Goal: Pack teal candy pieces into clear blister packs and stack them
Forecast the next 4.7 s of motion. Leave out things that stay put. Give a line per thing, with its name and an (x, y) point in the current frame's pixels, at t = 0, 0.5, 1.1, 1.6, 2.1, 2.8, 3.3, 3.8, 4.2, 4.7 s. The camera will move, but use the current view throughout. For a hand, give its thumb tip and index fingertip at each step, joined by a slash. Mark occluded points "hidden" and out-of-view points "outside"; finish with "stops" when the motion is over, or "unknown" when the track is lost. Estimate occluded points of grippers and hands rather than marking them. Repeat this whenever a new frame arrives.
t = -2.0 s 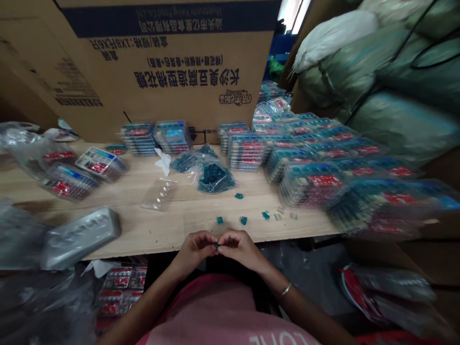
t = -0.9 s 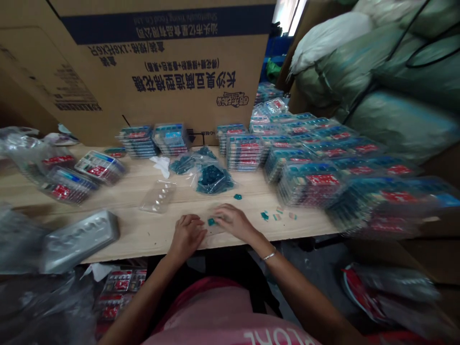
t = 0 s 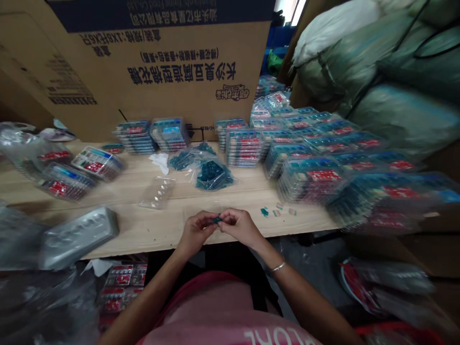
teal candy piece: (217, 219) (213, 237) (213, 225) (213, 217) stops
teal candy piece: (242, 217) (242, 217) (242, 217) (242, 217) (228, 224) (212, 237) (206, 221) (218, 215) stops
left hand: (220, 226)/(218, 218) (213, 237)/(213, 232) (197, 234)/(199, 228) (194, 230)/(196, 225) (210, 233)/(212, 226) unknown
right hand: (218, 225)/(218, 223) (211, 235)/(212, 237) (202, 230)/(205, 229) (239, 207)/(235, 208) (230, 225)/(228, 223) (216, 237)/(217, 235) (206, 228)/(206, 230) (207, 193)/(203, 193) (213, 174)/(209, 173) (204, 179)/(200, 177)

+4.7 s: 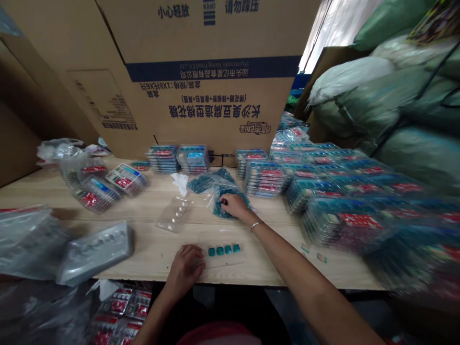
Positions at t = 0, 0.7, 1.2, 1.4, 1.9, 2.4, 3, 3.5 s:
teal candy piece: (223, 201) (235, 232) (249, 249) (252, 255) (238, 252) (241, 255) (243, 249) (236, 247)
left hand: (201, 263)/(203, 261) (238, 237)/(235, 227) (258, 260)/(248, 248) (260, 267)/(249, 254) (242, 257)/(241, 249) (241, 263)/(236, 263) (212, 219)/(215, 216) (195, 257)/(201, 247)
right hand: (223, 205)/(219, 202) (238, 231)/(239, 231) (251, 250)/(253, 251) (257, 256)/(257, 256) (242, 256)/(246, 257) (246, 259)/(251, 256) (243, 254)/(244, 254) (204, 255)/(201, 257)

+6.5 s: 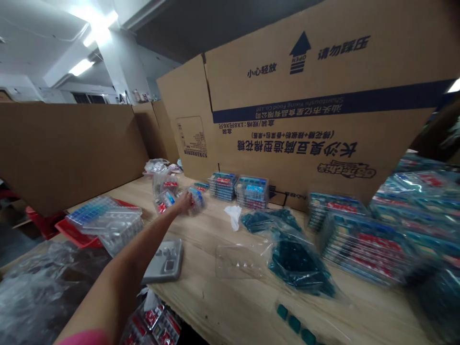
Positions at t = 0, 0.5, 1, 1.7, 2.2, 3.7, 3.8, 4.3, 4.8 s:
teal candy piece: (282, 311) (287, 314) (302, 321) stops
teal candy piece: (308, 336) (313, 339) (331, 333) stops
teal candy piece: hidden outside (346, 338) stops
clear blister tray: (302, 331) (309, 339) (330, 337) stops
blister pack with red pieces and blue stick: (194, 197) (213, 237) outside (276, 342) stops
small pale green piece: hidden (196, 232) (251, 305) (250, 319) (256, 341) (239, 318) (239, 319) (241, 328) (240, 326)
left hand: (195, 202)/(194, 196) (217, 262)/(221, 263) outside (252, 335)/(250, 320) outside/(251, 333) (231, 335)/(235, 311) (232, 337)/(234, 315) (232, 337)/(235, 320) (247, 339)/(240, 322)

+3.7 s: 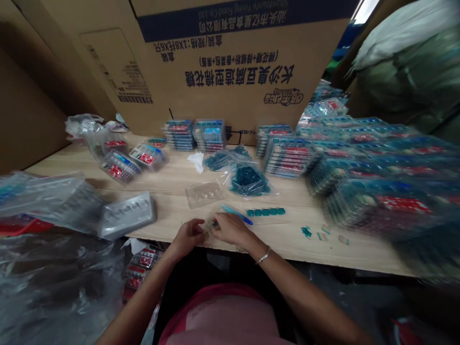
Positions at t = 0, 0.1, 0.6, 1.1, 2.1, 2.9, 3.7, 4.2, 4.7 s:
small pale green piece: (210, 226) (210, 227) (212, 230) (209, 227) (265, 246) (266, 245) (262, 248) (254, 250) (220, 229)
left hand: (205, 236)/(206, 224) (206, 237)/(206, 226) (206, 237)/(207, 228) (214, 230)/(210, 226) (267, 252)/(269, 249) (271, 250)/(268, 246) (269, 254)/(262, 243) (262, 250)/(257, 250) (206, 232)/(205, 228)
right hand: (213, 231)/(214, 225) (214, 232)/(214, 227) (214, 235)/(214, 233) (220, 230)/(218, 221) (285, 235)/(280, 239) (283, 237)/(280, 241) (265, 250)/(263, 251) (256, 249)/(254, 253) (222, 230)/(221, 228)

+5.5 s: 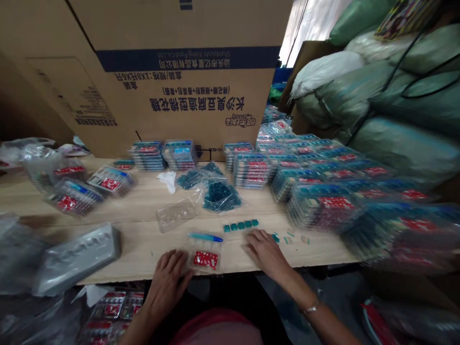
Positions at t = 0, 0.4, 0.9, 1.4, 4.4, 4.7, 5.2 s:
teal candy piece: (227, 228) (234, 236) (234, 252) (174, 246) hidden hidden hidden
teal candy piece: (241, 225) (249, 247) (255, 260) (195, 246) hidden hidden hidden
teal candy piece: (248, 224) (257, 253) (266, 265) (204, 248) hidden hidden hidden
teal candy piece: (255, 222) (265, 258) (240, 251) (212, 243) hidden hidden hidden
clear blister tray: (241, 229) (248, 250) (253, 262) (192, 250) (245, 146) (241, 145) (241, 145)
blister pack with red pieces and blue stick: (206, 251) (206, 251) (206, 251) (206, 251) (245, 148) (241, 147) (241, 147)
clear blister tray: (178, 215) (178, 215) (178, 215) (178, 215) (178, 215) (178, 215) (181, 228)
left hand: (191, 268)/(191, 254) (187, 272)/(185, 256) (193, 275)/(188, 252) (172, 249)/(169, 234) (164, 245)/(163, 241) (168, 237)/(158, 222) (171, 247)/(172, 251)
right hand: (244, 244)/(244, 243) (256, 275)/(246, 270) (276, 285)/(260, 283) (211, 247)/(203, 234) (235, 148)/(238, 144) (212, 202)/(208, 196) (211, 219)/(206, 219)

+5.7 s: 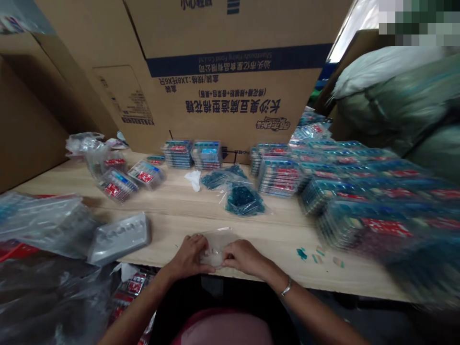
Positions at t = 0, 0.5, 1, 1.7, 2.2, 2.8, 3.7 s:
clear blister tray: (214, 247) (216, 246) (217, 247) (215, 235) stops
clear blister tray: hidden hidden hidden (180, 207) (165, 202) stops
handful of teal candy pieces: hidden hidden hidden hidden (236, 199) (234, 195) (264, 232)
left hand: (215, 270)/(206, 253) (214, 262)/(207, 251) (216, 257)/(207, 249) (172, 218)/(177, 215) (197, 235)/(195, 224) (202, 244)/(197, 229) (204, 240)/(197, 236)
right hand: (225, 265)/(225, 264) (222, 265)/(225, 260) (224, 260)/(226, 260) (224, 255)/(216, 243) (234, 203)/(233, 195) (238, 200)/(230, 193) (268, 233)/(263, 224)

